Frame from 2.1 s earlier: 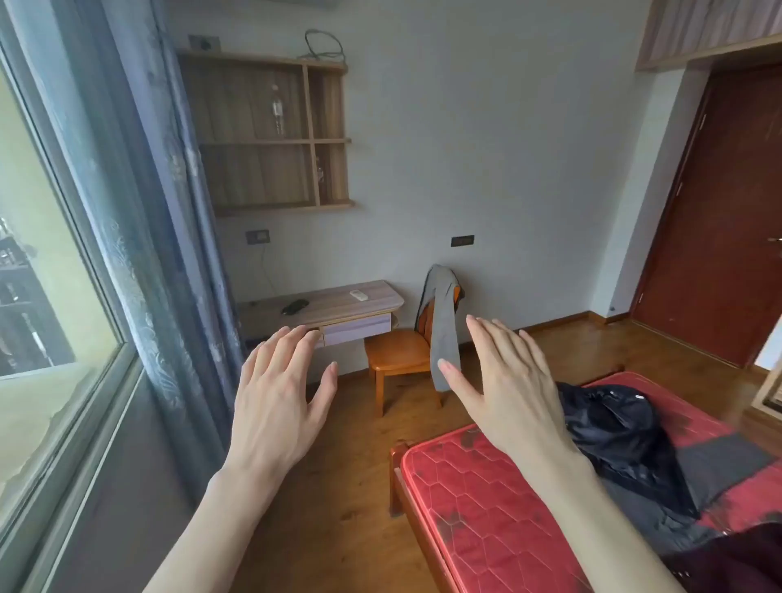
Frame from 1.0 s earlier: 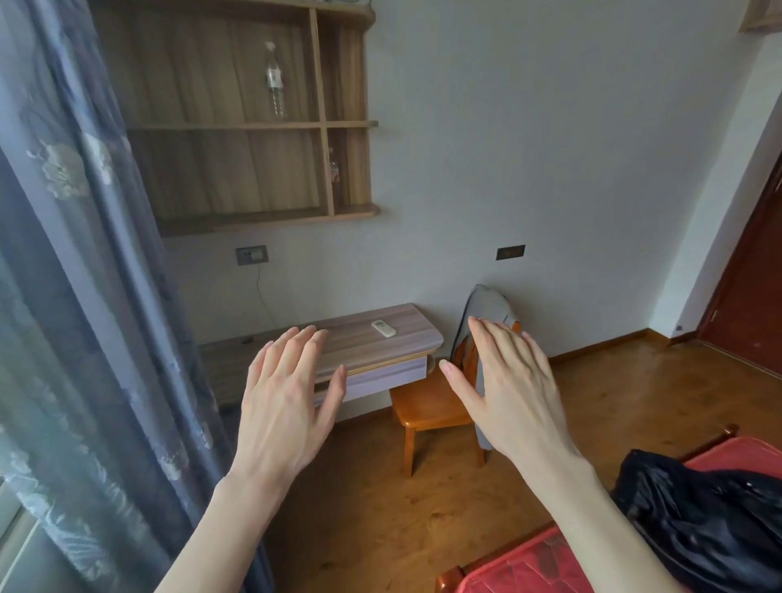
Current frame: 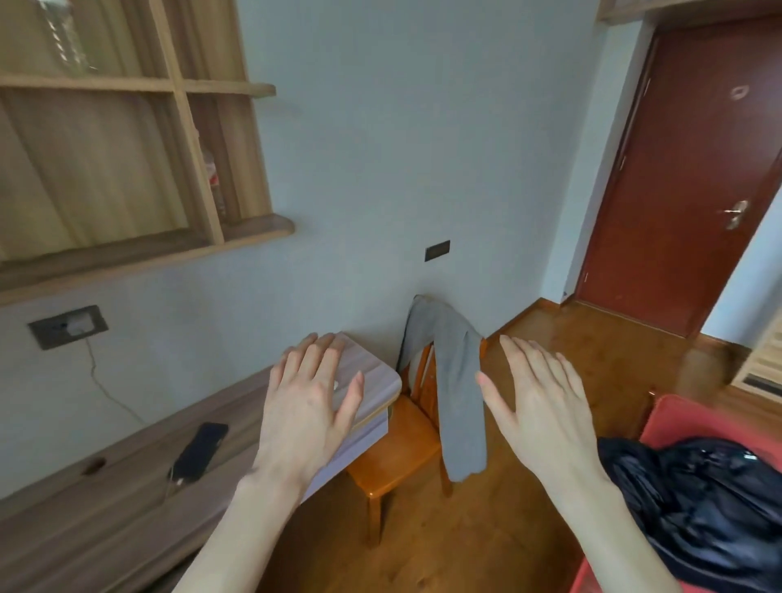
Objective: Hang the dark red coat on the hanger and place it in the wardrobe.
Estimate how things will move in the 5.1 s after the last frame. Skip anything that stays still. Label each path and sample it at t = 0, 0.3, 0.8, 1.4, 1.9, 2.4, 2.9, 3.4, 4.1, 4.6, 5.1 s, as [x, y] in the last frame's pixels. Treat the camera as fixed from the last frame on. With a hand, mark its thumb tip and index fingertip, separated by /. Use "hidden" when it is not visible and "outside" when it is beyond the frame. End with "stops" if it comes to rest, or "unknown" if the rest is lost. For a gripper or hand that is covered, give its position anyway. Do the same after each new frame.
left hand: [357, 372]/[342, 350] [394, 304]/[384, 287] [472, 260]/[467, 249] [543, 221]/[542, 221] [592, 219]/[591, 220] [653, 206]/[651, 208] [671, 205]/[671, 202] [704, 194]/[706, 191] outside outside outside
right hand: [485, 375]/[510, 346] [489, 313]/[515, 296] [558, 279]/[590, 265] [604, 238]/[636, 232] [639, 229]/[669, 227] [692, 217]/[717, 214] [709, 210]/[732, 208] [735, 198]/[760, 196] outside outside outside

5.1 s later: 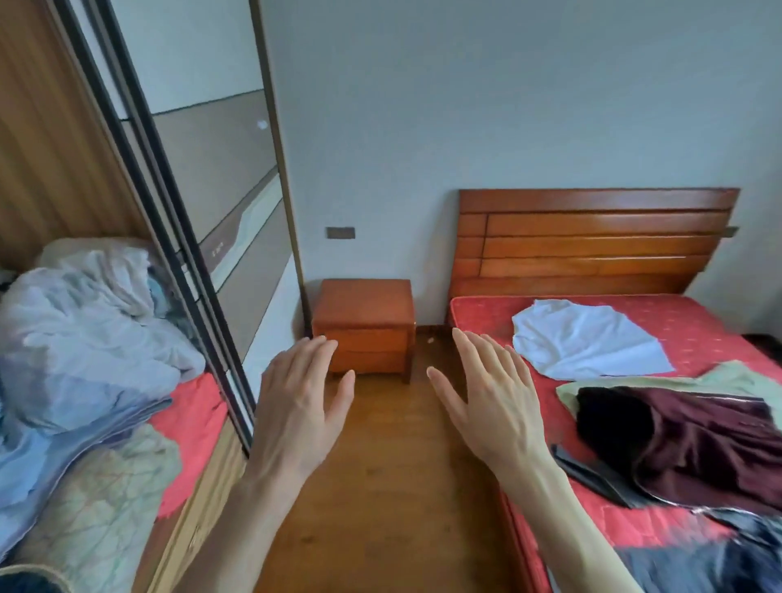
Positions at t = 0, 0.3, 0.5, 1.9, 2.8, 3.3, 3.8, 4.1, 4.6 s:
dark red coat: [693, 446] [693, 446] [693, 446] [693, 446] [693, 446] [677, 438] [684, 424] [701, 401] [741, 371]
left hand: [347, 372]/[331, 346] [437, 326]/[429, 304] [488, 317]/[481, 298] [643, 289]/[650, 283] [598, 394]/[604, 394] [575, 429]/[598, 425] [598, 418]/[608, 413] [640, 390]/[637, 387] [727, 322]/[741, 306]
right hand: [437, 368]/[461, 335] [522, 345]/[553, 326] [569, 340]/[602, 328] [680, 316]/[715, 319] [615, 418]/[638, 419] [602, 456]/[632, 465] [642, 453]/[656, 459] [684, 431]/[700, 436] outside

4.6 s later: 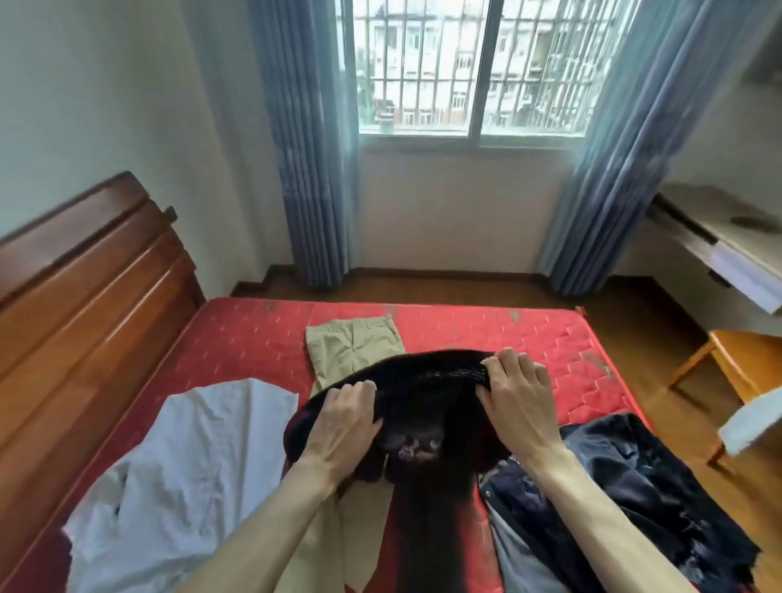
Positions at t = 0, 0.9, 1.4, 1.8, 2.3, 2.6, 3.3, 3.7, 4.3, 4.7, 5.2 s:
dark red coat: [418, 440] [446, 478] [454, 468] [476, 495] outside outside hidden hidden hidden hidden hidden
left hand: [374, 430]/[370, 405] [445, 382]/[421, 349] [418, 376]/[421, 355] [441, 354]/[449, 363] [568, 490]/[507, 449] [726, 587]/[641, 546] unknown
right hand: [485, 392]/[490, 372] [578, 340]/[600, 336] [574, 374]/[612, 379] [581, 390]/[614, 374] outside outside unknown

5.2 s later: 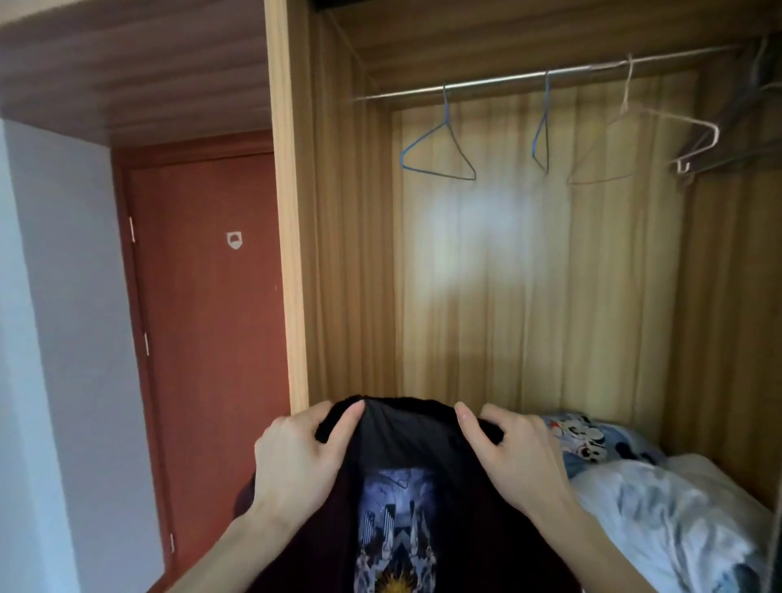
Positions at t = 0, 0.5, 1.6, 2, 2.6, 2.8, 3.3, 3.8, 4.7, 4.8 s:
dark red coat: [403, 507] [421, 422] [395, 309] [397, 307] [399, 354] [389, 389] [389, 454] [372, 493] [350, 521] [346, 517]
blue wire hanger: [440, 149] [440, 149] [427, 141] [437, 138] [474, 266] [479, 298] [505, 366] [467, 391] [416, 414] [404, 405]
left hand: [356, 407]/[334, 436] [387, 321]/[362, 355] [399, 264]/[383, 281] [400, 275]/[380, 289] [403, 293]/[386, 310] [401, 301]/[385, 316] [388, 330]/[377, 352] [405, 347]/[383, 375] [389, 385]/[351, 403] [377, 379]/[341, 400]
right hand: [462, 410]/[500, 448] [460, 330]/[498, 356] [396, 143]/[401, 146] [434, 140]/[432, 151] [462, 234]/[473, 255] [482, 264]/[485, 289] [510, 329]/[508, 344] [450, 350]/[454, 369] [458, 403]/[430, 434] [461, 421]/[437, 442]

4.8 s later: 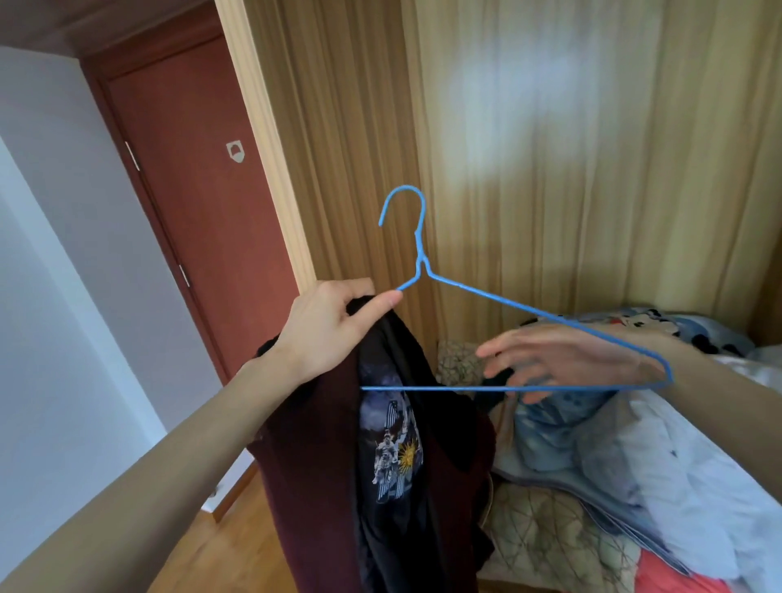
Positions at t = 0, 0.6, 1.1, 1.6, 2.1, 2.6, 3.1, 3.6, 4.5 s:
dark red coat: [373, 452] [384, 461] [397, 462] [386, 432] [393, 428] [407, 422] [444, 422] [459, 414] [564, 316]
blue wire hanger: [430, 324] [398, 315] [358, 355] [348, 298] [353, 298] [346, 283] [398, 285] [432, 280] [603, 145]
left hand: [396, 293]/[354, 321] [369, 284]/[325, 321] [338, 331]/[299, 364] [325, 287]/[291, 325] [339, 274]/[301, 310] [294, 266]/[280, 303] [329, 265]/[316, 291] [403, 276]/[377, 277] [476, 152]/[455, 200]
right hand: [508, 335]/[478, 359] [455, 397]/[470, 386] [511, 313]/[508, 289] [458, 321]/[452, 301] [451, 305]/[464, 296] [448, 279]/[459, 279] [495, 293]/[505, 291] [525, 289]/[526, 284] [641, 196]/[640, 196]

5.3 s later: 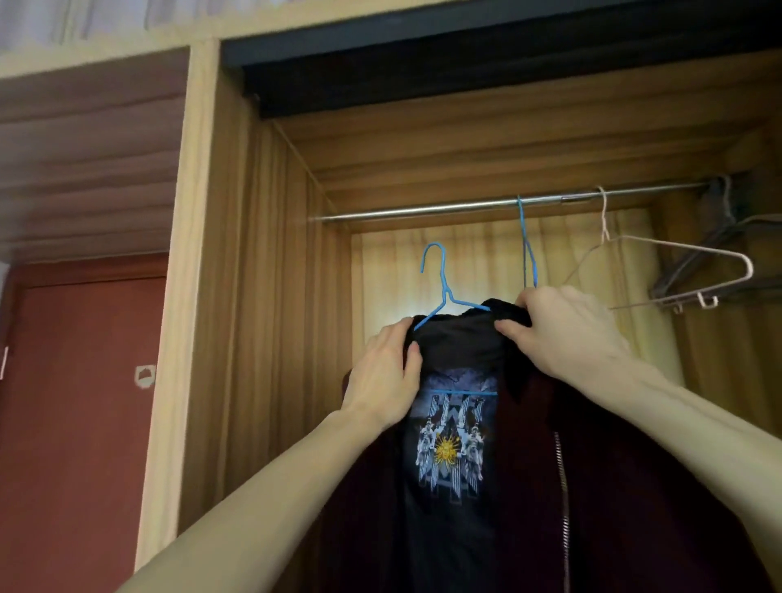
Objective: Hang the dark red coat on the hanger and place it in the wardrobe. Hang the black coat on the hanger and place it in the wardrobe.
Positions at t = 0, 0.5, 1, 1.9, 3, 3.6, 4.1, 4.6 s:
dark red coat: [501, 465] [495, 394] [482, 358] [449, 369] [393, 478] [393, 478] hidden hidden
blue wire hanger: [450, 333] [426, 273] [415, 245] [389, 259] [432, 246] hidden hidden hidden
left hand: [411, 343]/[411, 317] [406, 308]/[402, 295] [417, 284]/[411, 272] [391, 301]/[389, 297] [366, 463]/[351, 426] unknown
right hand: [498, 317]/[526, 319] [464, 261]/[484, 261] [449, 232]/[463, 228] [415, 259]/[425, 257] [428, 495]/[436, 426] unknown

